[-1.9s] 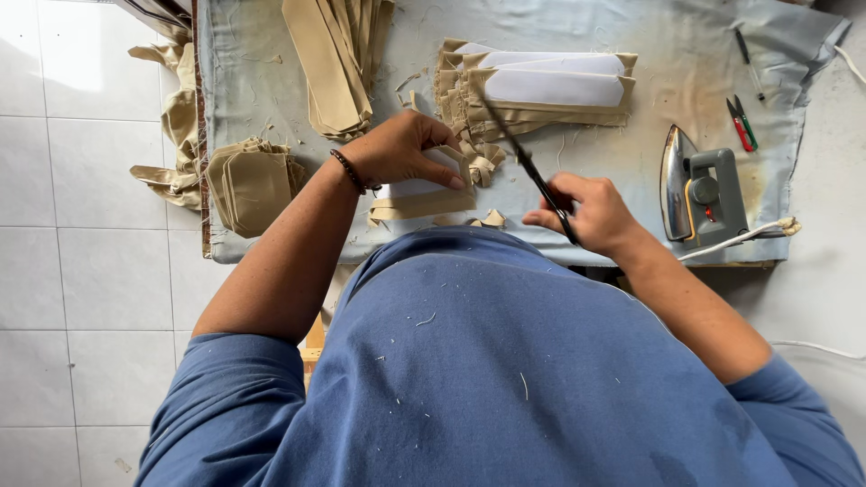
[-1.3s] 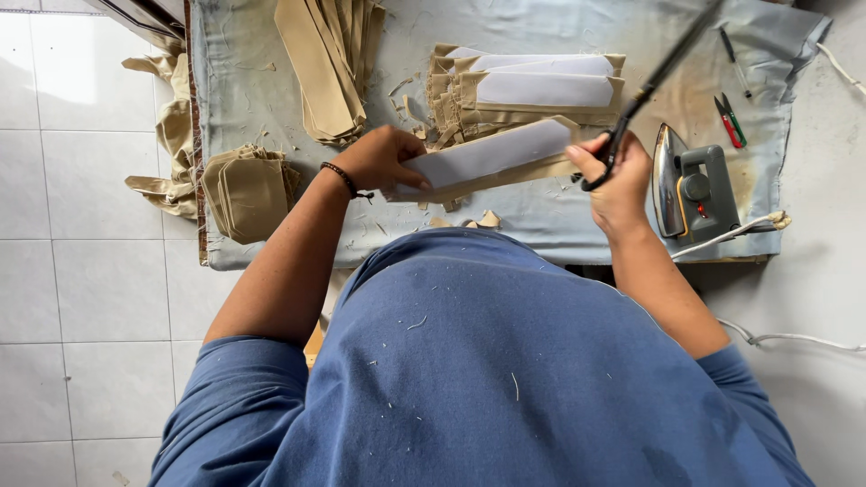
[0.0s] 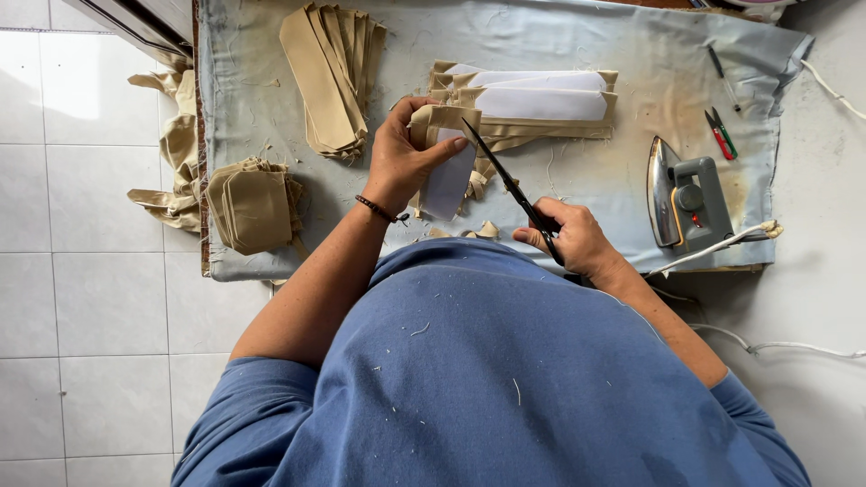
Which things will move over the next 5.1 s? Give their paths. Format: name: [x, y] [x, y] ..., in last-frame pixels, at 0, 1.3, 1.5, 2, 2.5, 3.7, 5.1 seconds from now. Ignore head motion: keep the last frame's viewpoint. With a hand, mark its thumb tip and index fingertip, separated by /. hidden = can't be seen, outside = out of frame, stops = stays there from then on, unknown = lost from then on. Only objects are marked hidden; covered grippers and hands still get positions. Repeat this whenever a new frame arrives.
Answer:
large black scissors: [513, 187] [527, 195] [525, 195] [525, 197] [516, 200] [514, 179] [496, 142]
tan fabric cuff with white interfacing: [447, 160] [445, 185] [446, 183] [446, 168] [448, 178] [459, 157] [439, 167]
left hand: [469, 148]/[442, 114] [479, 183]/[462, 137] [478, 184]/[460, 137] [455, 159]/[446, 157] [464, 166]/[458, 168] [423, 124]/[430, 127] [463, 152]/[443, 136]
right hand: [513, 236]/[533, 236] [538, 248]/[561, 241] [538, 246]/[561, 239] [533, 245]/[562, 243] [524, 252]/[551, 246] [518, 231]/[531, 224] [477, 200]/[501, 193]

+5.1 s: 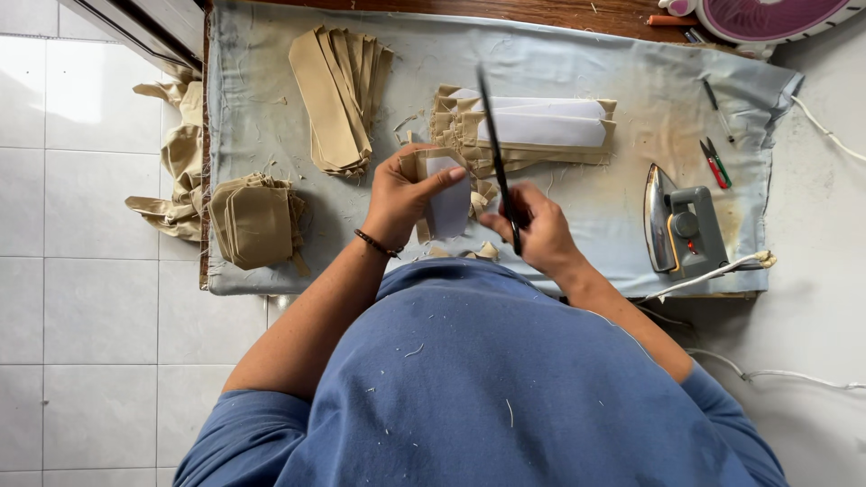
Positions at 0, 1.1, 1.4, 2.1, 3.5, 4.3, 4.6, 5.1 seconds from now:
large black scissors: [499, 169] [511, 206] [511, 204] [528, 210] [525, 209] [521, 237] stops
tan fabric cuff with white interfacing: [444, 193] [444, 196] [445, 196] [445, 217] [451, 221] [434, 167] [421, 172] [490, 196]
left hand: [468, 180]/[449, 163] [464, 178]/[456, 175] [465, 177]/[456, 179] [491, 209]/[486, 206] [484, 215]/[480, 209] [343, 136]/[370, 120] [320, 155]/[335, 140] [483, 203]/[481, 161]
right hand: [480, 225]/[503, 219] [514, 257]/[544, 252] [519, 256]/[549, 256] [546, 262]/[577, 241] [531, 256]/[565, 250] [503, 215]/[505, 193] [496, 204]/[503, 194] [497, 200]/[505, 186]

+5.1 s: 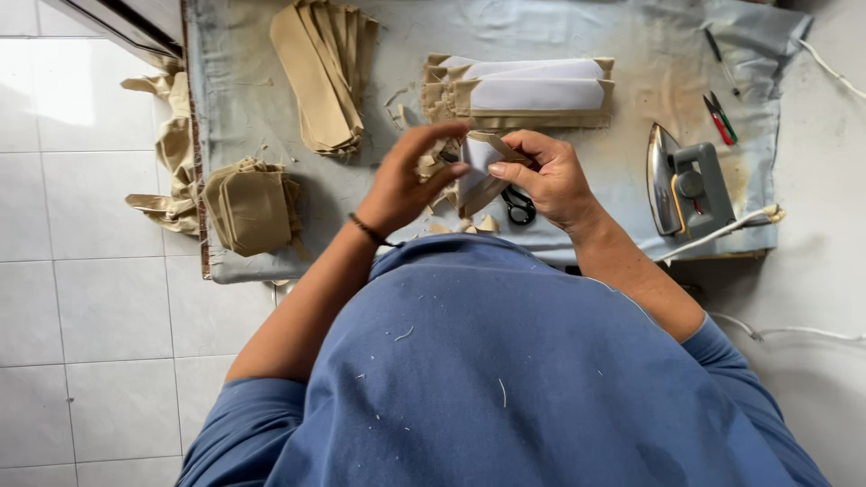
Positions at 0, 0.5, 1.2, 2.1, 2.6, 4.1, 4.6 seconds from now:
tan fabric cuff with white interfacing: [480, 169] [469, 143] [485, 176] [488, 159] [493, 148] [495, 100] [481, 98]
left hand: [473, 177]/[468, 134] [464, 162]/[458, 156] [455, 144]/[460, 161] [469, 163]/[473, 112] [482, 179]/[462, 97] [510, 148]/[504, 131] [486, 160]/[508, 153]
right hand: [487, 173]/[495, 158] [485, 151]/[495, 144] [488, 166]/[493, 164] [498, 137]/[507, 133] [495, 145]/[513, 134] [495, 134]/[520, 141] [515, 132]/[526, 146]

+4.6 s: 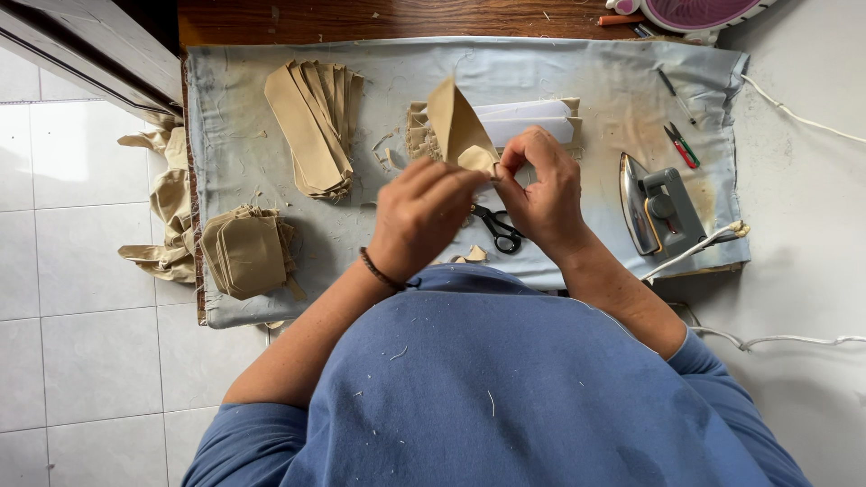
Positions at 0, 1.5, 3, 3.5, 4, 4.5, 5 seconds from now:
tan fabric cuff with white interfacing: [463, 135] [489, 148] [454, 197] [460, 189] [474, 152] [482, 155] [466, 185]
left hand: [471, 189]/[489, 182] [428, 188]/[452, 138] [470, 186]/[457, 183] [476, 189]/[467, 186] [451, 159]/[441, 152] [441, 159]/[426, 165] [445, 160]/[439, 165]
right hand: [495, 163]/[506, 175] [545, 143]/[537, 136] [463, 163]/[442, 175] [466, 157]/[470, 168] [469, 160]/[483, 171] [470, 184]/[474, 177] [482, 185]/[481, 179]

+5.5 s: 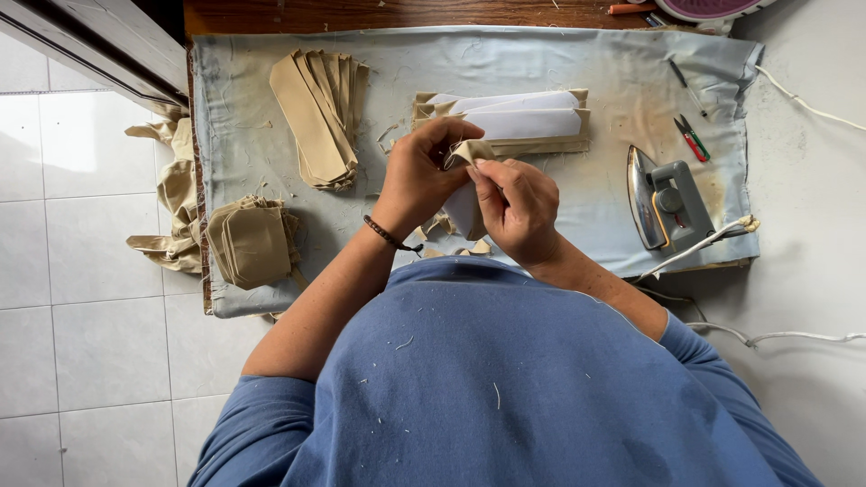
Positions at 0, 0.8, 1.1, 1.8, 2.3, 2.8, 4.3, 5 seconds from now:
tan fabric cuff with white interfacing: [468, 183] [452, 148] [450, 149] [411, 151] [469, 148] [467, 159] [447, 178] [488, 179]
left hand: [483, 170]/[481, 142] [419, 128]/[424, 105] [417, 128]/[424, 105] [396, 121]/[368, 95] [423, 184]/[407, 111] [386, 138]/[390, 142] [365, 160]/[359, 151] [475, 164]/[483, 158]
right hand: [477, 177]/[479, 172] [519, 153]/[504, 152] [508, 177]/[494, 152] [482, 198]/[478, 193] [558, 146]/[560, 145] [562, 139]/[558, 139] [533, 173]/[539, 169] [488, 156]/[487, 135]

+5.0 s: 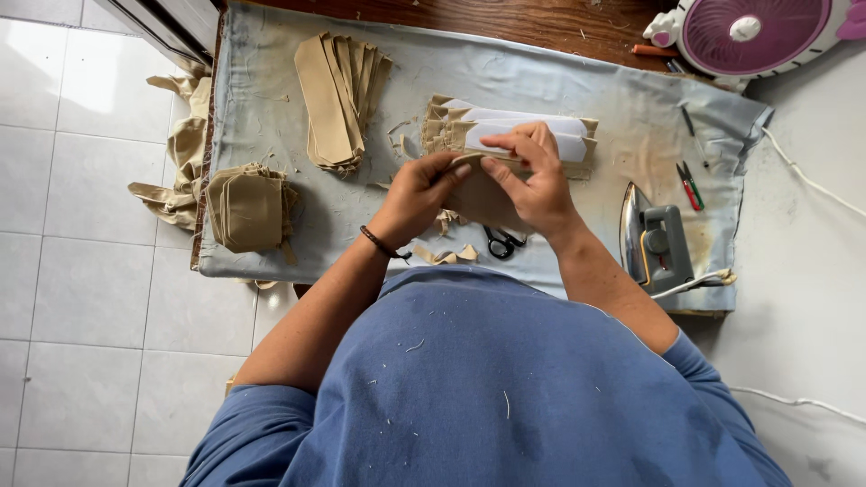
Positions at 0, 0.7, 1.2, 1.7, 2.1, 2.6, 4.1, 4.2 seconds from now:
large black scissors: [498, 239] [498, 239] [498, 239] [498, 239] [498, 239] [498, 239] [487, 205] [485, 206]
tan fabric cuff with white interfacing: [482, 189] [458, 162] [463, 162] [435, 184] [323, 74] [337, 87] stops
tan fabric cuff with white interfacing: [521, 142] [521, 142] [521, 142] [521, 142] [521, 142] [521, 142] [474, 141] [464, 139]
left hand: [472, 173]/[481, 169] [372, 159]/[376, 157] [390, 164]/[378, 162] [371, 214]/[371, 198] [312, 149]/[304, 151] [347, 168]/[324, 162] [499, 141]/[493, 127] [488, 144]/[479, 131]
right hand: [484, 167]/[486, 148] [537, 147]/[544, 143] [543, 135]/[546, 139] [487, 138]/[494, 137] [437, 87]/[441, 61] [551, 192]/[557, 187] [509, 249]/[514, 233] [505, 254]/[512, 237]

